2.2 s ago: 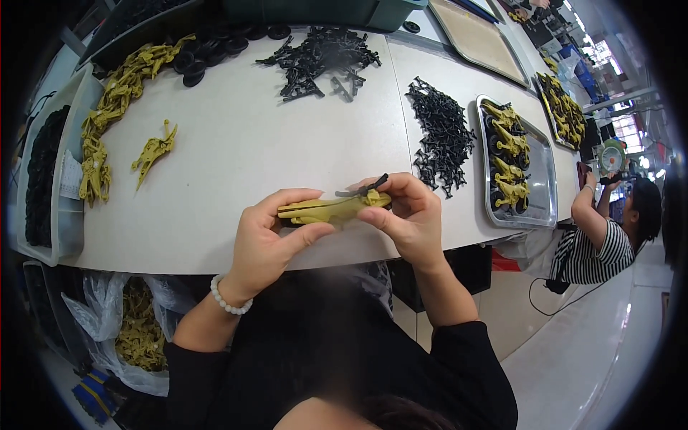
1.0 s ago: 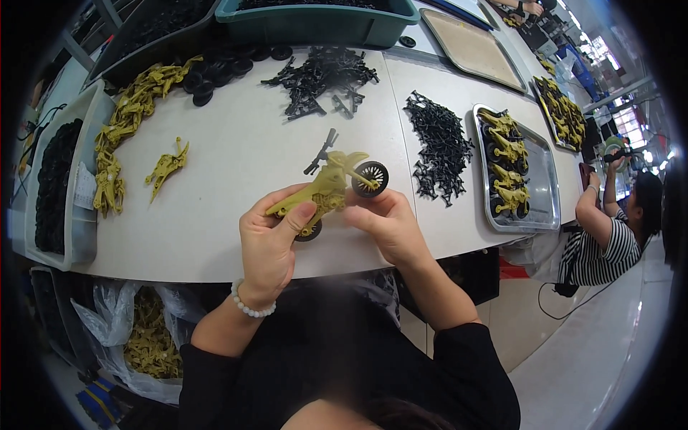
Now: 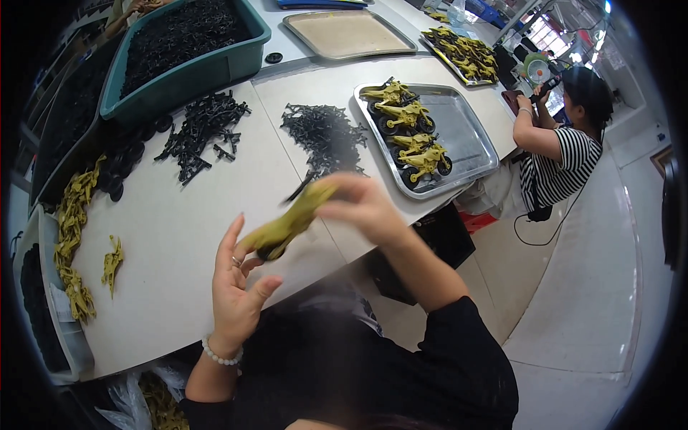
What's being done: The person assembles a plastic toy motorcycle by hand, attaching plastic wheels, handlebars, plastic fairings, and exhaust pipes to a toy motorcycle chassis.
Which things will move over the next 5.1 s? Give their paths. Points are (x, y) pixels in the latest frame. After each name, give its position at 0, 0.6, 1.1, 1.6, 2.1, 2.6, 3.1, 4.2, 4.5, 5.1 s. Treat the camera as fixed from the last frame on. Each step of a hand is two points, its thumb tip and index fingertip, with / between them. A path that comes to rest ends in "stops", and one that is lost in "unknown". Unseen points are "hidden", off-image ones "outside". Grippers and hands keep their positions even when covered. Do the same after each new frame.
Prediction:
yellow toy motorcycle: (288, 223) (420, 126) (408, 128) stops
yellow plastic fairing half: (112, 263) (112, 263) (112, 263) (115, 259) (141, 237) (92, 244) stops
yellow motorcycle chassis half: hidden hidden hidden hidden hidden (86, 183) (92, 240) (213, 262) (237, 264) (237, 245)
yellow plastic fairing half: hidden hidden hidden hidden hidden hidden (84, 241) (222, 268) (151, 250) (188, 248)
black spoked toy wheel: hidden hidden hidden (134, 151) (152, 163) (151, 165) stops
left hand: (277, 271)/(246, 220) (253, 273)/(225, 232) (249, 273)/(230, 241) (124, 263)/(105, 249) (154, 246)/(134, 248) (131, 257)/(113, 254) (94, 261)/(87, 249) (226, 252)/(224, 240) (149, 229)/(147, 224) (175, 231)/(171, 222)
right hand: (322, 205)/(311, 187) (438, 121)/(437, 118) (318, 157)/(316, 138) (143, 158)/(143, 134) (161, 170)/(157, 149) (92, 187)/(89, 160) (123, 234)/(107, 216) (236, 246)/(240, 238) (271, 229)/(276, 225) (289, 232)/(295, 220)

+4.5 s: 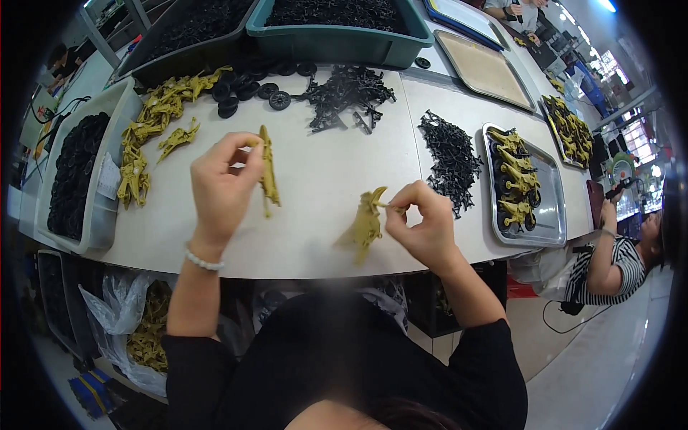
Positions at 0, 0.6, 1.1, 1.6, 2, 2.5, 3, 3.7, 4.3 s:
yellow motorcycle chassis half: (365, 224) (358, 208) (358, 212) (358, 212) (358, 212) (358, 212) (358, 212) (358, 212) (362, 217)
yellow plastic fairing half: (268, 172) (293, 189) stops
black spoked toy wheel: (279, 100) (279, 100) (279, 100) (277, 99) (357, 161) (393, 220) (392, 222) stops
black spoked toy wheel: (227, 109) (227, 109) (227, 109) (231, 104) (229, 113) (325, 219) (333, 229) (332, 233) hidden
left hand: (268, 152)/(268, 147) (282, 168)/(281, 158) (339, 232)/(345, 197) (239, 115)/(228, 103) (237, 117)/(225, 111) (319, 234)/(322, 201) (334, 248)/(330, 220) (332, 256)/(331, 226) (347, 244)/(361, 226)
right hand: (384, 208)/(393, 208) (391, 219)/(402, 211) (368, 123)/(373, 112) (279, 112)/(288, 94) (362, 177)/(358, 146) (395, 236)/(395, 206) (396, 237)/(394, 208) (393, 184)/(393, 168) (371, 169)/(373, 165)

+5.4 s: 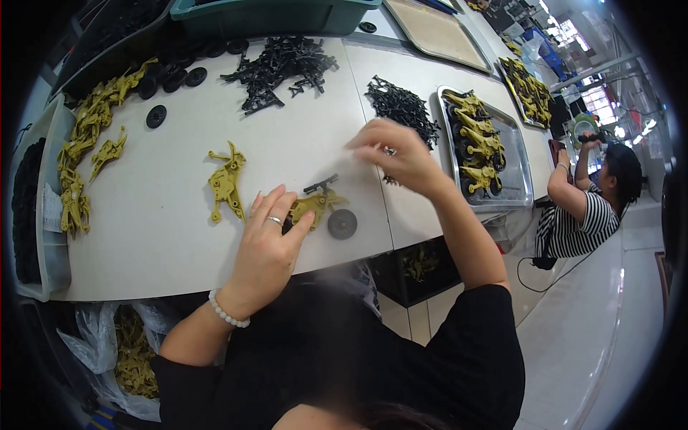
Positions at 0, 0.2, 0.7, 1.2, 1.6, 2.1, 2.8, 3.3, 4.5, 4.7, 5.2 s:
yellow motorcycle chassis half: (312, 205) (312, 205) (314, 203) (314, 203) (314, 198) (317, 197) (317, 188) (319, 194) hidden hidden hidden
yellow plastic fairing half: (226, 182) (226, 182) (226, 182) (226, 182) (226, 182) (226, 182) (226, 182) (226, 182) (315, 204) (310, 205) (309, 204)
small black plastic exhaust piece: hidden (400, 166) (382, 171) (371, 181) (334, 220) (324, 221) (324, 214) hidden (324, 229) stops
left hand: (296, 233)/(309, 213) (308, 235)/(310, 213) (321, 248)/(311, 213) (320, 247)/(312, 213) (308, 236)/(311, 208) (313, 232)/(312, 206) (312, 221)/(309, 206) (310, 218)/(307, 202) (297, 231)/(294, 194) stops
right hand: (355, 170)/(353, 161) (405, 164)/(405, 156) (383, 175)/(381, 165) (369, 184)/(373, 174) (345, 222)/(343, 215) (335, 230)/(329, 222) (334, 223)/(328, 211) (330, 198)/(318, 185) (334, 193)/(320, 185) (333, 196)/(328, 178) (334, 199)/(337, 182)

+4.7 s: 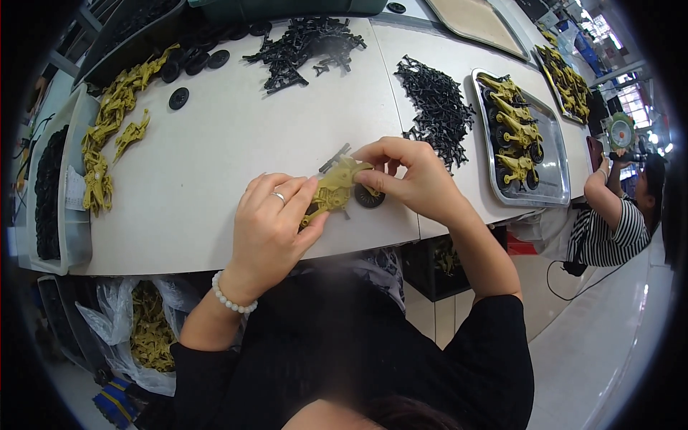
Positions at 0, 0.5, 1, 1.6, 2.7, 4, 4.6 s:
yellow plastic fairing half: (333, 187) (333, 187) (339, 190) (327, 210) (317, 190) (300, 184) (301, 185)
black spoked toy wheel: (369, 193) (371, 196) (377, 191) hidden (360, 195) (334, 155) (333, 156)
black spoked toy wheel: hidden (308, 203) (299, 216) (287, 234) (295, 230) (313, 238) (322, 230)
black toy handlebar: (334, 158) (334, 158) (348, 159) (358, 180) (334, 153) (270, 163) (265, 170)
small black plastic exhaust piece: (345, 213) (345, 213) (347, 215) hidden (338, 221) (330, 197) (333, 198)
left hand: (316, 213)/(313, 179) (316, 211)/(315, 179) (317, 216)/(316, 179) (327, 227)/(320, 201) (317, 200)/(316, 187) (299, 202)/(308, 186) (308, 208)/(306, 181)
right hand: (358, 178)/(354, 159) (359, 182)/(365, 165) (351, 193)/(359, 168) (351, 214)/(348, 172) (335, 189)/(330, 170) (342, 205)/(334, 192) (337, 205)/(336, 194)

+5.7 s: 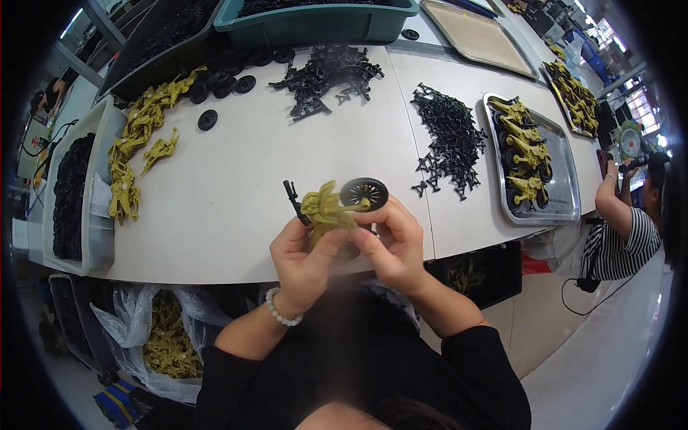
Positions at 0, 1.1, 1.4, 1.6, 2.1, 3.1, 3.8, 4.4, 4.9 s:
yellow plastic fairing half: (160, 150) (160, 150) (160, 150) (160, 150) (160, 150) (159, 153) (149, 163) (229, 174) (255, 180)
yellow plastic fairing half: (328, 214) (388, 238) (575, 165) (545, 189) (531, 191) stops
black spoked toy wheel: (363, 197) (552, 190) (576, 190) (556, 210) (540, 212) stops
black toy handlebar: (296, 202) (376, 221) (585, 159) (558, 179) hidden hidden hidden hidden hidden
yellow plastic fairing half: hidden hidden hidden hidden hidden (184, 87) (233, 114) (373, 192) (359, 192)
left hand: (336, 232)/(329, 207) (374, 261)/(369, 226) (353, 246)/(339, 194) (338, 241)/(337, 204) (342, 242)/(337, 208) (167, 174)/(156, 155) (206, 166)/(184, 129) (225, 162)/(239, 148) (256, 182)/(258, 156)
right hand: (349, 233)/(351, 222) (402, 244)/(401, 214) (582, 180)/(580, 169) (561, 194)/(560, 183) (526, 204)/(549, 185) (198, 124)/(184, 111) (244, 100)/(231, 97) (389, 203)/(379, 181) (388, 221)/(370, 188)

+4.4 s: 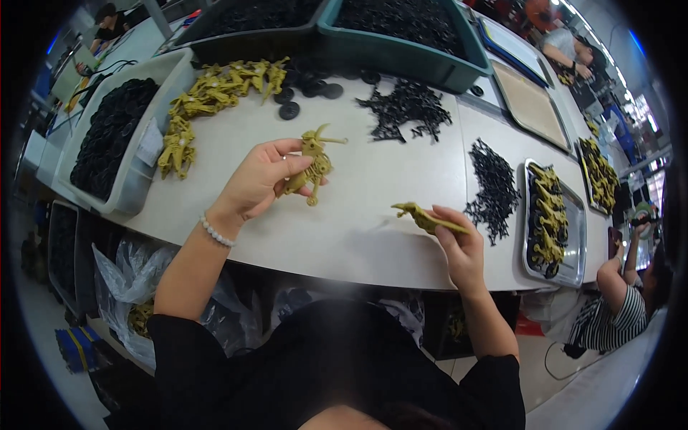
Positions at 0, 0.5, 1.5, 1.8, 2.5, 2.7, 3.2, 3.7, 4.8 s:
yellow plastic fairing half: (308, 167) (324, 180) (226, 187) stops
yellow plastic fairing half: (427, 219) (416, 216) (264, 171) stops
yellow motorcycle chassis half: hidden hidden (180, 150) (229, 123) (385, 223) (384, 221) (389, 227) (392, 233) (405, 225)
yellow motorcycle chassis half: hidden hidden (179, 150) (226, 124) (384, 219) (383, 218) (340, 203) (375, 239) (337, 189)
left hand: (303, 154)/(317, 146) (322, 182)/(328, 159) (174, 158)/(165, 151) (202, 166)/(199, 156) (362, 251)/(371, 245) (387, 242)/(397, 232) (381, 223)/(402, 219) (393, 231)/(401, 229) (294, 105)/(292, 96)
right hand: (434, 232)/(430, 211) (429, 248)/(424, 215) (300, 209)/(287, 175) (301, 195)/(295, 173) (426, 241)/(433, 239) (415, 241)/(429, 231) (400, 245)/(410, 232) (403, 243)/(408, 235) (431, 136)/(434, 126)

